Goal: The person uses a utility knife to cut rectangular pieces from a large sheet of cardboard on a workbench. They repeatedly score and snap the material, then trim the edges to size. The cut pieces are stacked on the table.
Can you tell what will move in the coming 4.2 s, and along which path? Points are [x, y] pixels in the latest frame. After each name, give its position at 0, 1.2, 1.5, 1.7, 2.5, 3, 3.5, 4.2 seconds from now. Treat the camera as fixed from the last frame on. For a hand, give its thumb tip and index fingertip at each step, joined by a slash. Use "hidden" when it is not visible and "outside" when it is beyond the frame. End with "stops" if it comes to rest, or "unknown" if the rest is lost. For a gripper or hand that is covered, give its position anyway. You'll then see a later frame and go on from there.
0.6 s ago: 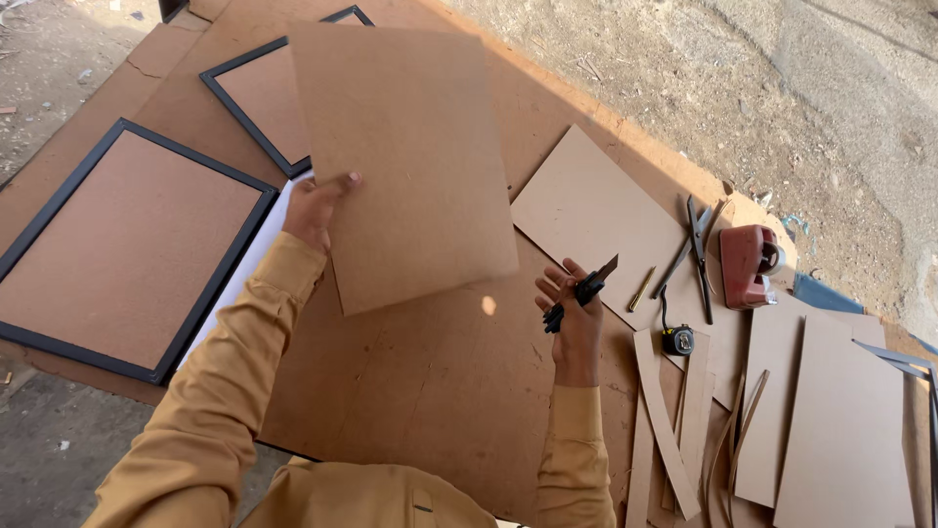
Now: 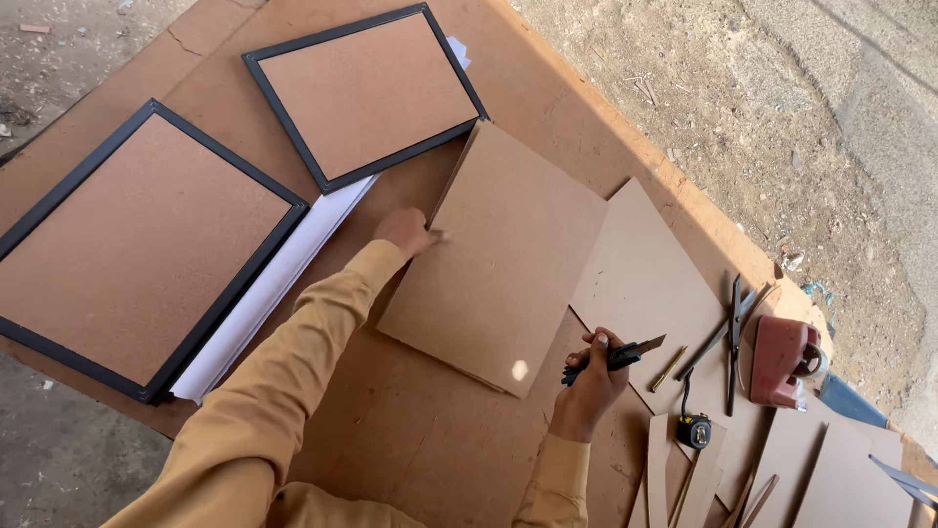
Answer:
utility knife: [616, 358] [557, 400] [549, 364] [544, 345] [560, 315] [512, 382] [487, 516] outside
cut cardboard rectangle: [495, 257] [486, 275] [486, 275] [484, 273] [505, 201] [385, 115] hidden hidden
cut cardboard rectangle: hidden [461, 175] [461, 175] [461, 175] [441, 164] [431, 159] hidden hidden
black picture frame: [366, 95] [120, 180] [89, 224] [133, 213] [133, 213] [133, 213] hidden hidden
left hand: [448, 241]/[415, 247] [133, 300]/[137, 283] [88, 351]/[94, 372] [212, 306]/[192, 315] [437, 199]/[407, 196] [301, 67]/[292, 58] [350, 302]/[350, 293] outside
right hand: [603, 339]/[599, 335] [542, 382]/[539, 376] [534, 364]/[543, 363] [527, 347]/[546, 349] [536, 298]/[544, 309] [492, 371]/[488, 373] [472, 515]/[489, 508] outside

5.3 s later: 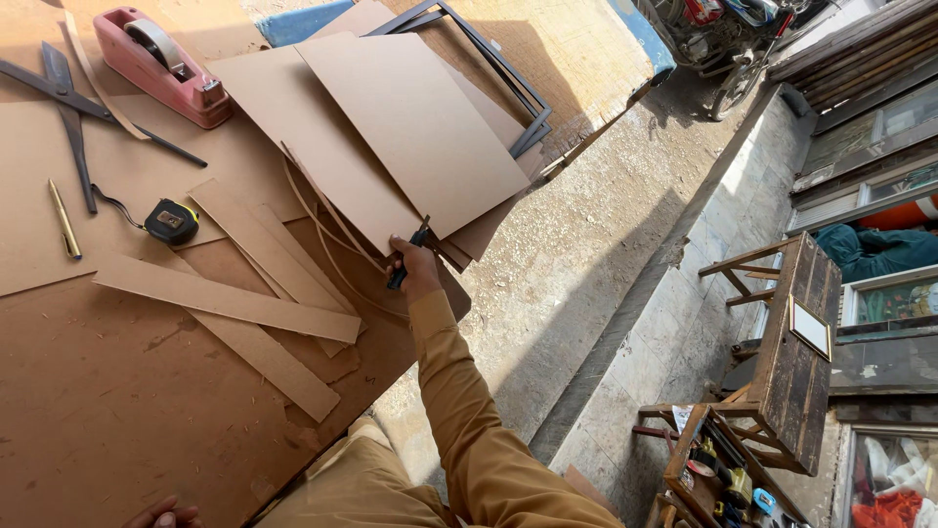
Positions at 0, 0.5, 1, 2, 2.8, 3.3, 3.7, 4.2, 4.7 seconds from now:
utility knife: [412, 249] [394, 266] [307, 405] [286, 326] [298, 332] [268, 301] [276, 297] [170, 387] [196, 369]
large cardboard sheet: [315, 139] [307, 134] [54, 301] outside outside outside outside outside outside
left hand: [175, 488]/[182, 473] [161, 499]/[168, 488] outside/[16, 501] outside outside outside outside outside outside
right hand: [394, 236]/[396, 245] [380, 252]/[384, 260] [278, 420]/[280, 414] [279, 342]/[295, 312] [282, 336]/[298, 308] [266, 316]/[268, 282] [275, 311]/[283, 277] [162, 403]/[171, 362] [185, 383]/[209, 355]

